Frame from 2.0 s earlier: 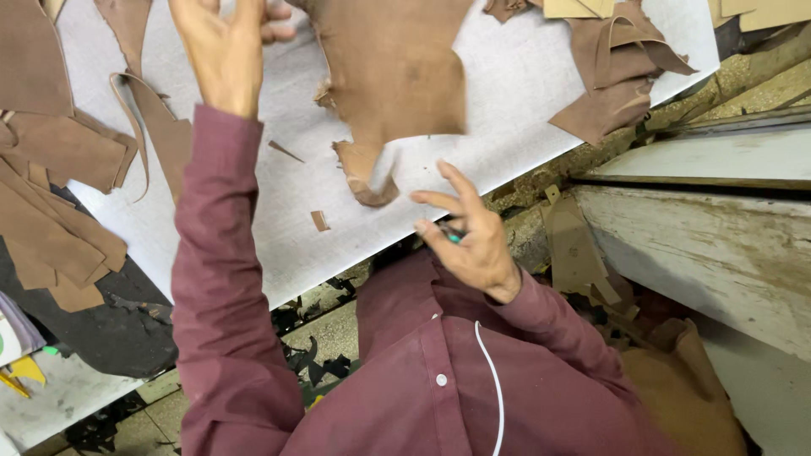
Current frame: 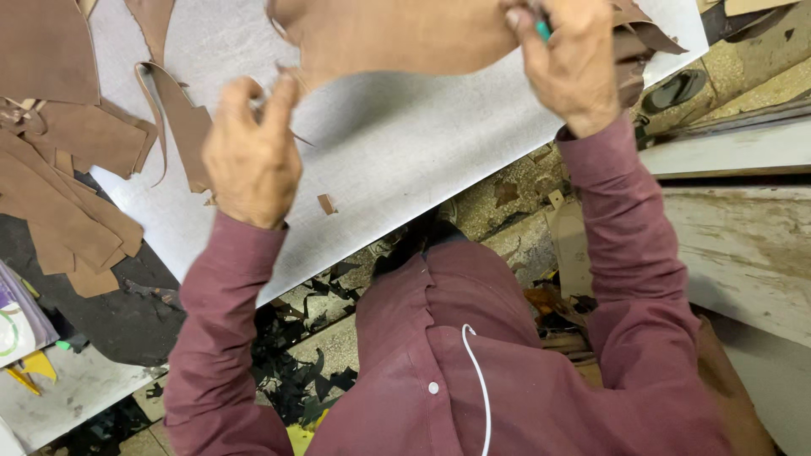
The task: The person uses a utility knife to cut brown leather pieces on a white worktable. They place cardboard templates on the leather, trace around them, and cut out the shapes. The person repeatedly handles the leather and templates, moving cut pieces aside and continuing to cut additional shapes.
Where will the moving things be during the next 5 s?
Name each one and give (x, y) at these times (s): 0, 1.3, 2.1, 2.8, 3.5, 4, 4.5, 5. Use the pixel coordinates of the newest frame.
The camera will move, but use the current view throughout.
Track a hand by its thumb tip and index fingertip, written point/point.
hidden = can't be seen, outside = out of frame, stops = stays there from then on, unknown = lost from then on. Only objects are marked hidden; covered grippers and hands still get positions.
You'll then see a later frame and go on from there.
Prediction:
large irregular brown leather piece: (399, 28) (403, 85) (392, 85) stops
teal utility knife: (542, 28) (531, 203) (483, 261) (553, 268) (555, 243) (520, 255) (465, 262) (460, 214)
left hand: (270, 99)/(282, 77) (421, 149)/(360, 86) (487, 275)/(471, 274) (499, 299)/(479, 275) (486, 266)/(471, 258) (477, 276)/(465, 270) (410, 290)/(390, 283) (407, 376)/(422, 368)
right hand: (517, 6)/(517, 14) (526, 153)/(499, 155) (470, 257)/(451, 239) (523, 252)/(525, 253) (527, 245)/(536, 245) (493, 255)/(492, 246) (457, 259)/(451, 250) (448, 210)/(453, 204)

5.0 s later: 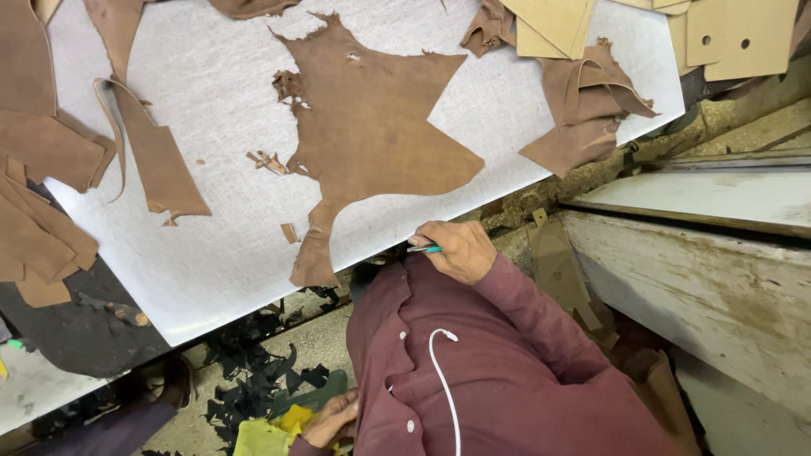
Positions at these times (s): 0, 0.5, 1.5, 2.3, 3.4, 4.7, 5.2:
teal utility knife: (428, 250) (431, 218) (463, 214) (705, 30) outside (738, 65) (769, 51)
small rectangular cardboard template: outside outside outside outside outside (660, 63) (701, 42)
large plain cardboard template with hole: (754, 38) (754, 38) (754, 38) (754, 38) outside (689, 86) (689, 86)
long narrow cardboard template: hidden hidden hidden hidden hidden outside (662, 2)
left hand: (366, 398)/(383, 388) (332, 375)/(344, 367) (359, 281)/(362, 278) outside outside (634, 74)/(605, 24) (529, 167)/(518, 143)
right hand: (417, 244)/(422, 238) (412, 212)/(427, 212) (445, 210)/(453, 200) (689, 23)/outside outside (696, 65)/(704, 50) (737, 39)/(785, 6)

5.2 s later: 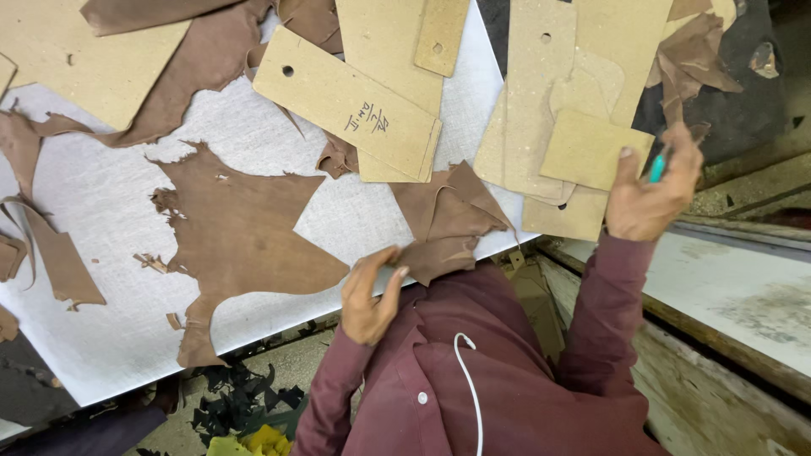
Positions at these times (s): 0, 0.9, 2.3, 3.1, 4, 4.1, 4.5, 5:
teal utility knife: (658, 167) (478, 145) (311, 228) (309, 229) (299, 262) (290, 293) (296, 383) hidden
labelled oblong cardboard template with hole: (345, 101) (396, 88) (351, 161) (351, 161) (351, 161) (351, 161) (351, 161) hidden
left hand: (402, 272)/(392, 249) (345, 263)/(281, 242) outside outside outside outside outside outside
right hand: (631, 150)/(669, 127) (442, 152)/(453, 146) (297, 232)/(306, 219) (294, 234)/(304, 222) (290, 276)/(284, 258) (280, 305)/(275, 290) (290, 400)/(288, 382) (314, 396)/(316, 380)

